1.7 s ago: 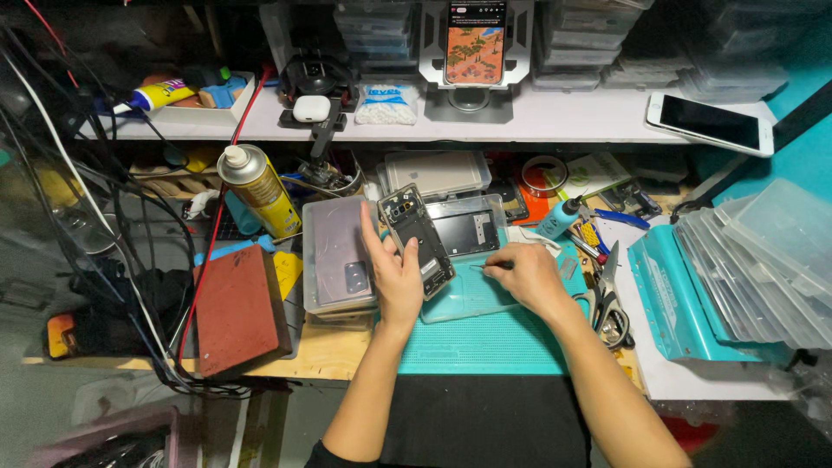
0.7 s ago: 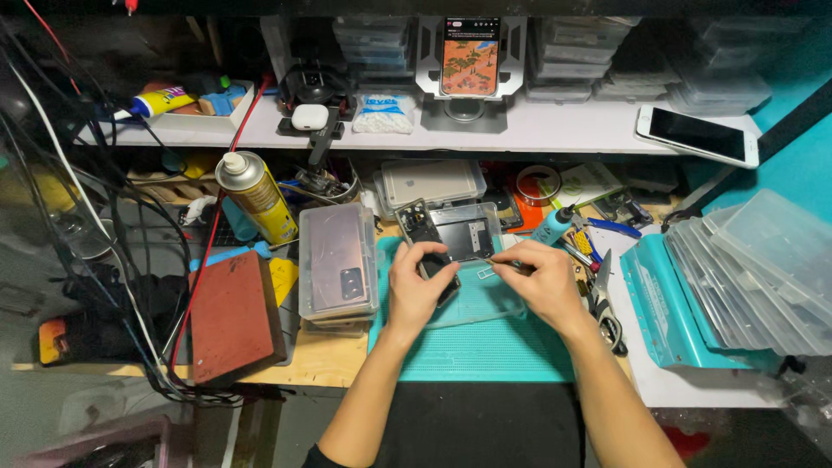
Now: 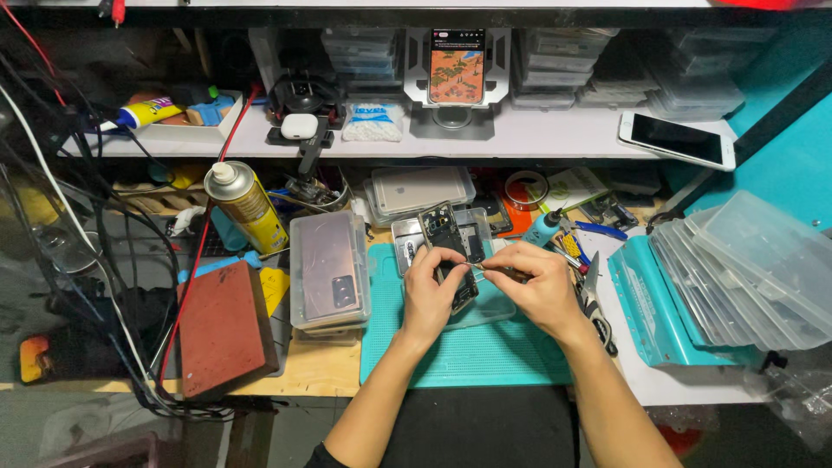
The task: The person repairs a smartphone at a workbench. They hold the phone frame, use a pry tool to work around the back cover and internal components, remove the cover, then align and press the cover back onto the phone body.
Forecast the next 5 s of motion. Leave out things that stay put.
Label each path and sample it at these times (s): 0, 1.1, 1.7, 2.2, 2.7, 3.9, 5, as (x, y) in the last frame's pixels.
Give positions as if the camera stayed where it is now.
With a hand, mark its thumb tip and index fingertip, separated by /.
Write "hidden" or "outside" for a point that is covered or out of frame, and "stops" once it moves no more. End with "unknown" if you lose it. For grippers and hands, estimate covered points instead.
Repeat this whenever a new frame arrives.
smartphone body with exposed internals: (446, 250) (443, 256) (448, 254) (448, 253) (447, 254) (443, 267) (423, 233)
thin metal pry tool: (502, 269) (500, 271) (503, 274) (505, 273) (504, 273) (511, 264) (528, 282)
left hand: (465, 266)/(458, 261) (461, 267)/(455, 262) (463, 266)/(456, 262) (462, 268)/(455, 263) (462, 268)/(455, 265) (449, 270)/(417, 223) (436, 250)/(427, 215)
right hand: (490, 274)/(488, 264) (490, 274)/(487, 264) (486, 275)/(484, 265) (489, 275)/(487, 264) (489, 275)/(486, 266) (503, 266)/(500, 257) (514, 286)/(509, 270)

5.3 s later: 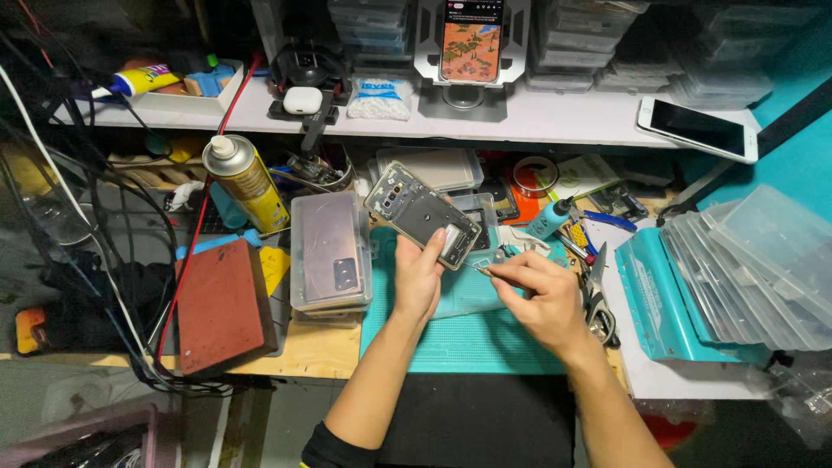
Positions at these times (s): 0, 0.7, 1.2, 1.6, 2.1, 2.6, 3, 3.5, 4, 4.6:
smartphone body with exposed internals: (422, 214) (418, 217) (424, 228) (427, 231) (423, 227) (428, 227) (426, 225) (386, 214) (384, 222) (432, 226)
thin metal pry tool: (512, 283) (493, 284) (471, 278) (465, 277) (471, 279) (475, 277) (474, 275) (499, 266) (485, 260) (511, 257)
left hand: (443, 231)/(433, 200) (439, 235)/(432, 220) (439, 245)/(442, 243) (441, 249)/(445, 247) (438, 244)/(443, 244) (441, 246)/(446, 244) (439, 244)/(443, 242) (404, 234)/(363, 218) (403, 242)/(361, 203) (464, 256)/(456, 243)
right hand: (498, 282)/(492, 267) (480, 280)/(473, 268) (469, 274)/(460, 270) (471, 270)/(466, 265) (461, 292)/(464, 264) (461, 278)/(466, 262) (460, 278)/(466, 269) (494, 272)/(497, 261) (475, 265)/(476, 256) (495, 263)/(494, 250)

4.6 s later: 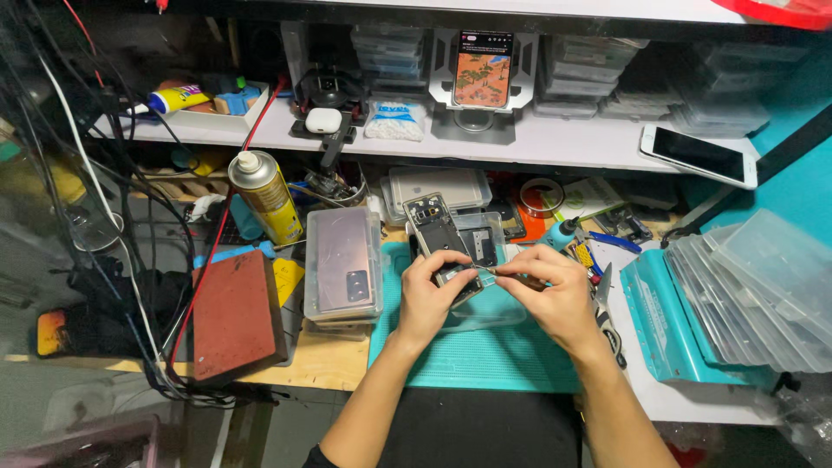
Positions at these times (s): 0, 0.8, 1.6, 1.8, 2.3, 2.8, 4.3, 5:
smartphone body with exposed internals: (441, 244) (449, 244) (436, 248) (429, 235) (432, 227) (438, 227) (447, 236) (444, 234)
thin metal pry tool: (517, 276) (519, 282) (528, 281) (529, 284) (510, 286) stops
left hand: (471, 274)/(464, 261) (471, 277)/(472, 271) (447, 272)/(392, 217) (442, 260)/(427, 225) (449, 258)/(434, 228) (453, 260)/(442, 234) (458, 270)/(454, 257) (457, 267)/(453, 257)
right hand: (501, 281)/(500, 269) (504, 286)/(501, 273) (512, 285)/(509, 272) (514, 286)/(511, 273) (497, 287)/(493, 274) (494, 286)/(490, 274) (484, 294)/(493, 268) (486, 287)/(491, 266)

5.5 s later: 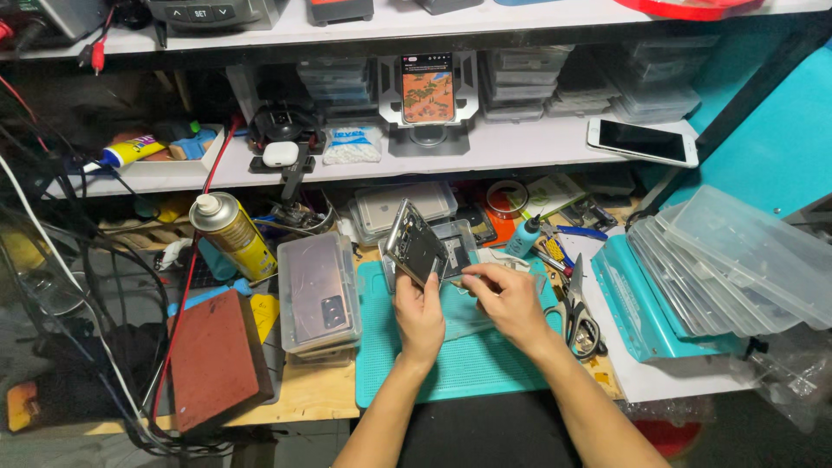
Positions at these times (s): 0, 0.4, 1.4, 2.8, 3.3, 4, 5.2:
smartphone body with exposed internals: (416, 246) (416, 244) (398, 245) (345, 245) (351, 247) (349, 258) (421, 267)
iridescent phone back cover: (455, 254) (455, 254) (455, 254) (455, 254) (455, 254) (402, 259) (451, 247)
thin metal pry tool: (472, 289) (475, 286) (494, 267) (491, 281) (442, 289) (466, 327) (466, 327)
left hand: (433, 276)/(429, 269) (433, 274)/(429, 269) (411, 275)/(398, 241) (363, 269)/(349, 249) (368, 268)/(356, 250) (366, 277)/(360, 269) (403, 271)/(426, 259)
right hand: (468, 280)/(466, 273) (461, 292)/(464, 273) (490, 268)/(490, 257) (502, 319)/(501, 313) (439, 298)/(441, 292) (442, 267)/(431, 231) (443, 294)/(457, 256)

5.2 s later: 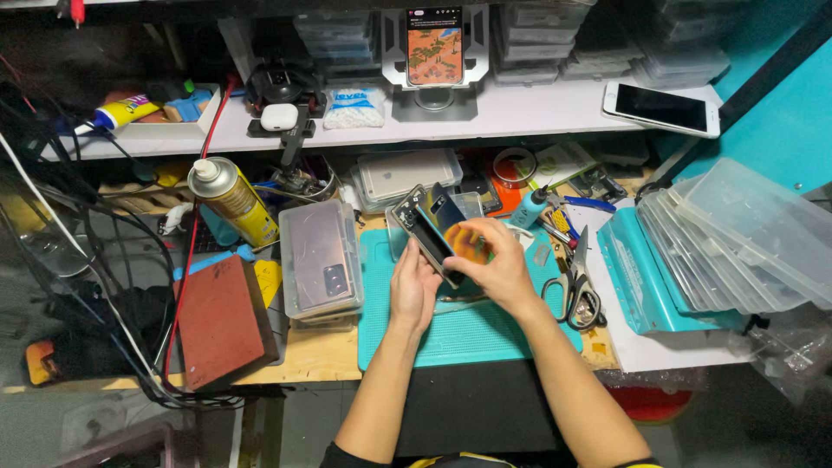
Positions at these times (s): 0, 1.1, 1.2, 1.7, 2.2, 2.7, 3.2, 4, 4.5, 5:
smartphone body with exposed internals: (426, 237) (439, 229) (437, 229) (439, 239) (449, 231) (445, 244) (433, 226) (448, 239) (449, 232) (415, 228)
iridescent phone back cover: (459, 227) (431, 230) (429, 233) (430, 249) (443, 238) (442, 249) (426, 229) (446, 243) (447, 234) (415, 228)
left hand: (408, 240)/(432, 228) (424, 237)/(443, 229) (431, 239)/(443, 230) (422, 238)/(438, 231) (431, 254)/(443, 244) (433, 259)/(437, 242) (431, 234)/(448, 229) (413, 222)/(422, 206) (426, 216)/(433, 195) (413, 245)/(405, 215)
right hand: (449, 264)/(464, 227) (433, 268)/(446, 221) (434, 268)/(446, 222) (456, 239)/(456, 230) (472, 226)/(467, 224) (471, 226)/(469, 221) (432, 260)/(445, 235) (460, 227)/(462, 234) (470, 224)/(464, 222) (479, 300)/(475, 290)

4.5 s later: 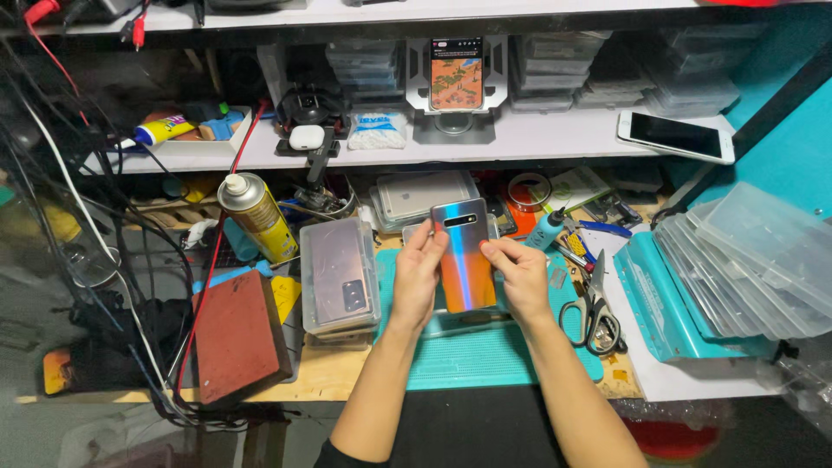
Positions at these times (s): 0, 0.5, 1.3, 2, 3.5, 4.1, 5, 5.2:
smartphone body with exposed internals: (464, 255) (430, 250) (474, 291) (467, 307) hidden hidden hidden hidden
iridescent phone back cover: (464, 255) (430, 250) (474, 291) (469, 306) (478, 306) (477, 242) hidden hidden
thin metal pry tool: hidden (473, 320) (529, 248) (530, 271) (500, 279) (510, 268) (554, 162) (532, 176)
clear hinged plastic box: (458, 273) (458, 273) (458, 273) (458, 273) (475, 302) (474, 240) (533, 141) (541, 137)
left hand: (442, 237)/(448, 218) (428, 266)/(420, 237) (452, 294)/(467, 270) (449, 302)/(456, 286) (467, 339)/(454, 305) (479, 280)/(444, 254) (337, 280)/(309, 261) (326, 284)/(306, 259)
right hand: (485, 247)/(479, 246) (492, 324)/(488, 315) (527, 255)/(525, 251) (526, 256)/(522, 257) (491, 313)/(502, 298) (491, 270)/(482, 289) (537, 149)/(517, 162) (507, 176)/(499, 180)

